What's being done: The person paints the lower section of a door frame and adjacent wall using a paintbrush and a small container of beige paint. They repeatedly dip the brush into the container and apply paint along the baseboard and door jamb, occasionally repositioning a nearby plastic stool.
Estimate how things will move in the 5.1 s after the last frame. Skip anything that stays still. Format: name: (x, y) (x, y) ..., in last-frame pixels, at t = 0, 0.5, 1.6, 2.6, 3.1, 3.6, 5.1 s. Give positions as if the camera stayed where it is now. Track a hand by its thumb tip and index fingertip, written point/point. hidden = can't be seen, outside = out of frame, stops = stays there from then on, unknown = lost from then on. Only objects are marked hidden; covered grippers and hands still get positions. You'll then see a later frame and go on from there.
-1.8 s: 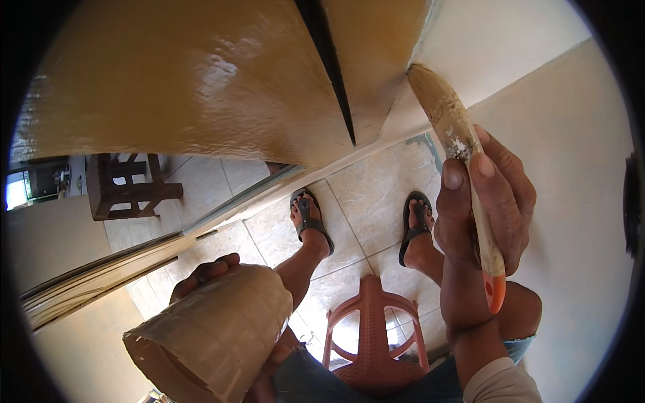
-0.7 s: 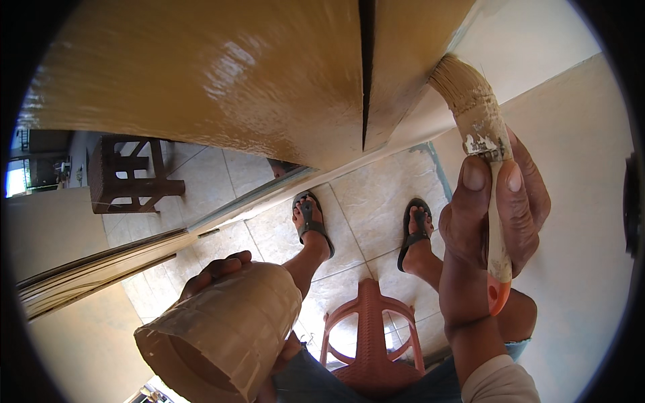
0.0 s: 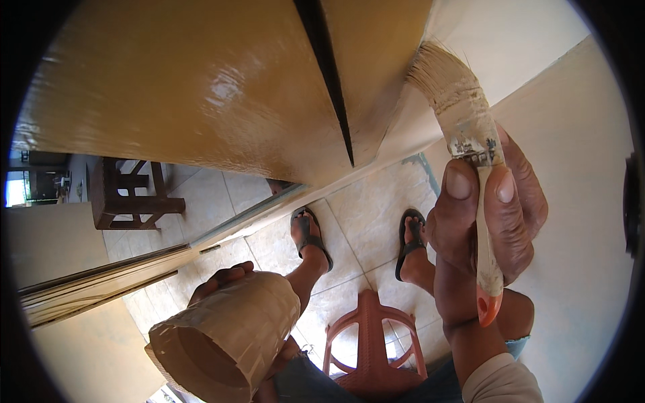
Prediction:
paintbrush with orange-tipped handle: (476, 153) (494, 159) (475, 201) (452, 258) (438, 277) (470, 311) (370, 376)
small plastic container of beige paint: (226, 337) (234, 341) (240, 330) (277, 306) (272, 305) (311, 294) (358, 347)
left hand: (327, 368)/(207, 280) (328, 360)/(220, 284) (316, 340)/(230, 275) (332, 328)/(285, 269) (331, 327)/(282, 263) (335, 325)/(311, 271) (375, 361)/(312, 313)
right hand: (457, 175)/(495, 131) (469, 182)/(519, 152) (484, 213)/(497, 191) (480, 278)/(472, 269) (461, 308)/(439, 292) (474, 339)/(482, 318) outside

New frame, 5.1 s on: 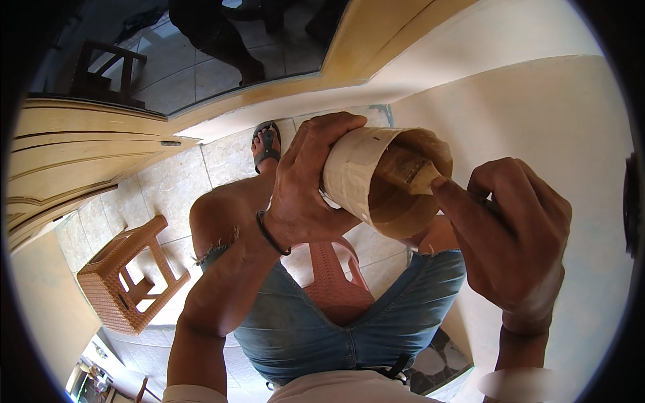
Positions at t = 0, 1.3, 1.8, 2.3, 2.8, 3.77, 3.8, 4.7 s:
paintbrush with orange-tipped handle: (423, 177) (459, 198) (471, 208) (488, 220) (487, 221) (446, 168) (446, 161) (434, 81)
small plastic container of beige paint: (386, 179) (385, 171) (387, 175) (390, 180) (388, 180) (349, 171) (343, 172) (306, 137)
left hand: (384, 217)/(367, 121) (377, 202)/(366, 121) (378, 199)/(372, 128) (376, 203)/(374, 130) (375, 206)/(375, 131) (349, 200)/(327, 125) (344, 199)/(323, 129) (358, 203)/(304, 92)
right hand: (454, 220)/(457, 192) (490, 237)/(497, 216) (503, 247)/(506, 232) (514, 251)/(525, 244) (515, 248)/(525, 243) (458, 191)/(440, 180) (455, 181)/(437, 171) (435, 100)/(429, 86)

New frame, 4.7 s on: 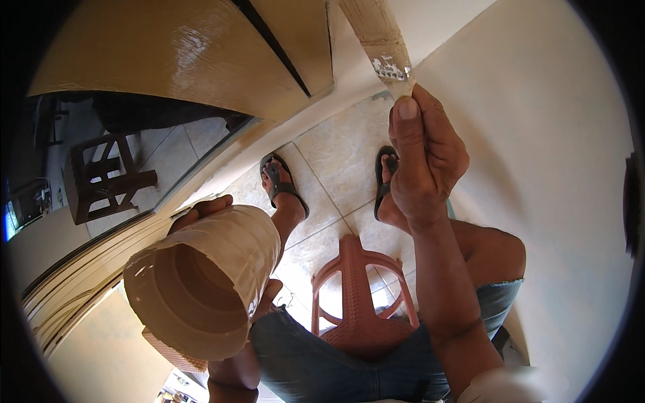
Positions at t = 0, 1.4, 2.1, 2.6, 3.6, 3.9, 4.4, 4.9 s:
paintbrush with orange-tipped handle: (393, 69) (373, 70) (371, 79) (366, 82) (359, 97) (358, 100) (360, 100) (357, 94)
small plastic container of beige paint: (202, 279) (202, 283) (206, 280) (208, 280) (207, 281) (207, 281) (205, 287) (198, 293)
left hand: (301, 313)/(188, 216) (309, 314)/(197, 213) (312, 309)/(200, 210) (315, 306)/(200, 207) (316, 311)/(202, 210) (312, 312)/(201, 208) (301, 307)/(197, 211) (301, 309)/(185, 218)
right hand: (403, 103)/(391, 79) (385, 103)/(380, 81) (378, 109)/(374, 93) (374, 112)/(370, 97) (363, 121)/(364, 114) (364, 123)/(365, 117) (367, 125)/(370, 111) (363, 121)/(368, 106)

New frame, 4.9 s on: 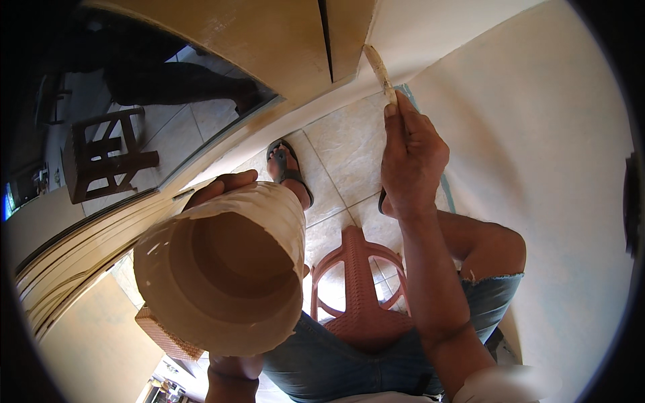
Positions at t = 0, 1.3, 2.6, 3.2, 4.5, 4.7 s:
paintbrush with orange-tipped handle: (386, 84) (391, 77) (407, 59) (420, 41) (447, 96) (393, 111)
small plastic container of beige paint: (222, 268) (223, 269) (226, 269) (230, 263) (238, 253) (236, 254)
left hand: (329, 289)/(214, 183) (324, 294)/(217, 188) (323, 291)/(221, 190) (321, 283)/(222, 183) (315, 265)/(235, 176) (322, 285)/(226, 183)
right hand: (391, 110)/(395, 97) (395, 104)/(400, 85) (409, 98)/(412, 75) (424, 84)/(431, 60) (452, 125)/(433, 126) (395, 130)/(387, 137)

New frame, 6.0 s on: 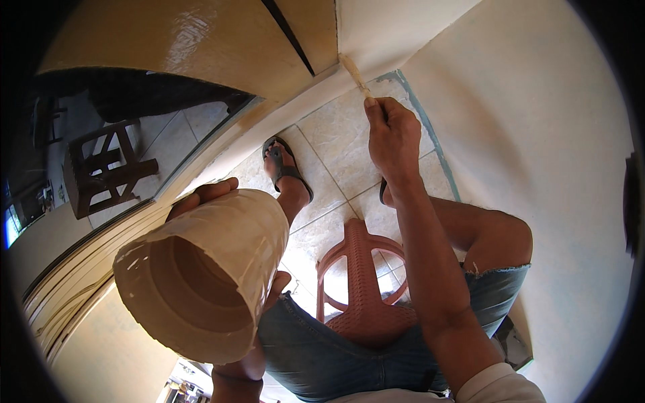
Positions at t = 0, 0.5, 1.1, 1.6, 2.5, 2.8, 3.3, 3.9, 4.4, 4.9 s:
paintbrush with orange-tipped handle: (361, 85) (361, 84) (361, 78) (359, 71) (364, 58) (366, 50) (366, 39) (373, 29) (410, 60) (378, 10)
small plastic container of beige paint: (202, 274) (203, 273) (198, 279) (196, 284) (205, 277) (205, 278) (205, 278) (208, 276) (215, 265) (222, 258)
left hand: (307, 303)/(188, 203) (308, 303)/(188, 196) (318, 306)/(189, 200) (308, 304)/(189, 204) (302, 290)/(190, 200) (304, 295)/(189, 203) (310, 298)/(194, 202) (303, 289)/(191, 199) (300, 277)/(201, 194) (309, 270)/(211, 187)
right hand: (370, 100)/(371, 114) (370, 98)/(370, 108) (368, 95)/(368, 103) (370, 93)/(367, 99) (375, 83)/(364, 91) (377, 77)/(363, 87) (373, 68)/(359, 79) (389, 65)/(365, 74) (420, 99)/(398, 93) (412, 54)/(380, 55)

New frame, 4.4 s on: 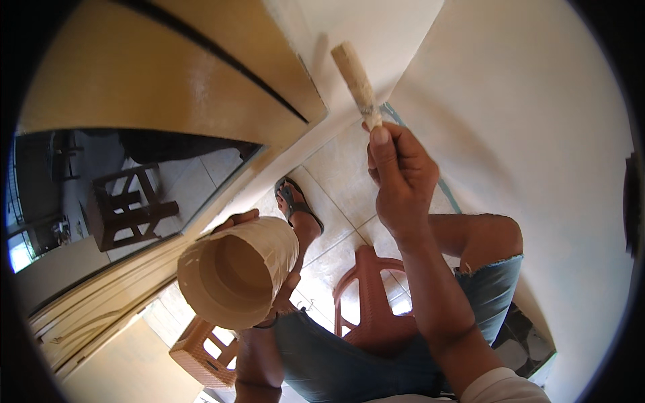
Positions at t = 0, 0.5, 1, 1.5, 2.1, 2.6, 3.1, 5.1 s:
paintbrush with orange-tipped handle: (367, 104) (332, 76) (320, 24) (345, 79) outside outside (327, 30) (339, 107)
small plastic container of beige paint: (238, 272) (243, 266) (247, 266) (248, 267) (256, 259) (256, 260) (251, 266) (241, 277)
left hand: (305, 281)/(227, 220) (311, 274)/(234, 214) (313, 280)/(243, 214) (314, 280)/(243, 216) (307, 273)/(245, 216) (313, 276)/(247, 214) (316, 279)/(244, 214) (308, 278)/(228, 220)
right hand: (377, 133)/(364, 130) (357, 104)/(340, 108) (343, 58)/(335, 55) (360, 106)/(357, 102) (347, 0)/outside (339, 25)/(337, 16) (345, 70)/(343, 60) (347, 129)/(348, 127)

